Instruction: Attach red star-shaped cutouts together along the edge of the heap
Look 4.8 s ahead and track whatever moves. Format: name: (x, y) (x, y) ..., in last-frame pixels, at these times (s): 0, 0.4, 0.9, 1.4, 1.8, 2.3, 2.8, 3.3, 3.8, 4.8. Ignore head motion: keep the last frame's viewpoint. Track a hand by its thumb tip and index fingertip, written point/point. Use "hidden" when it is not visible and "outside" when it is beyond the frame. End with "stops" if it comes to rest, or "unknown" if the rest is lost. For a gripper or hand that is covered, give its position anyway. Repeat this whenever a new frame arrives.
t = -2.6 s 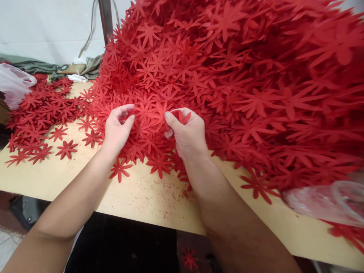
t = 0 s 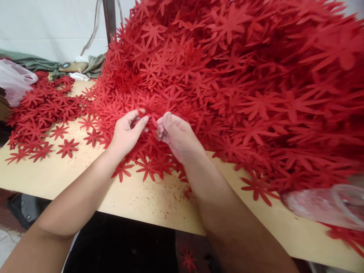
stack of red star-shaped cutouts: (154, 121) (158, 118) (161, 118) (162, 116) (158, 120) (154, 120) (152, 117) (160, 120) (162, 120) (148, 122)
left hand: (153, 116)/(150, 115) (152, 119)/(151, 124) (154, 118)/(147, 119) (148, 118)/(145, 111) (160, 123)/(155, 119) (140, 114)/(133, 114) (151, 118)/(138, 124) (160, 127)/(152, 121) (145, 115)/(143, 105) (139, 112)/(135, 117)
right hand: (162, 111)/(161, 125) (151, 122)/(155, 121) (160, 115)/(165, 117) (157, 112)/(166, 125) (152, 122)/(151, 128) (153, 118)/(160, 125) (150, 124)/(158, 108) (160, 115)/(164, 121) (161, 112)/(170, 131) (147, 127)/(155, 127)

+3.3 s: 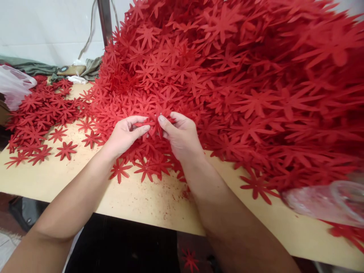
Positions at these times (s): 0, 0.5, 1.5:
stack of red star-shaped cutouts: (156, 121) (158, 121) (144, 124)
left hand: (156, 128)/(148, 122) (141, 116)/(139, 106) (136, 114)/(131, 118)
right hand: (155, 116)/(160, 122) (156, 113)/(167, 131) (143, 128)/(151, 128)

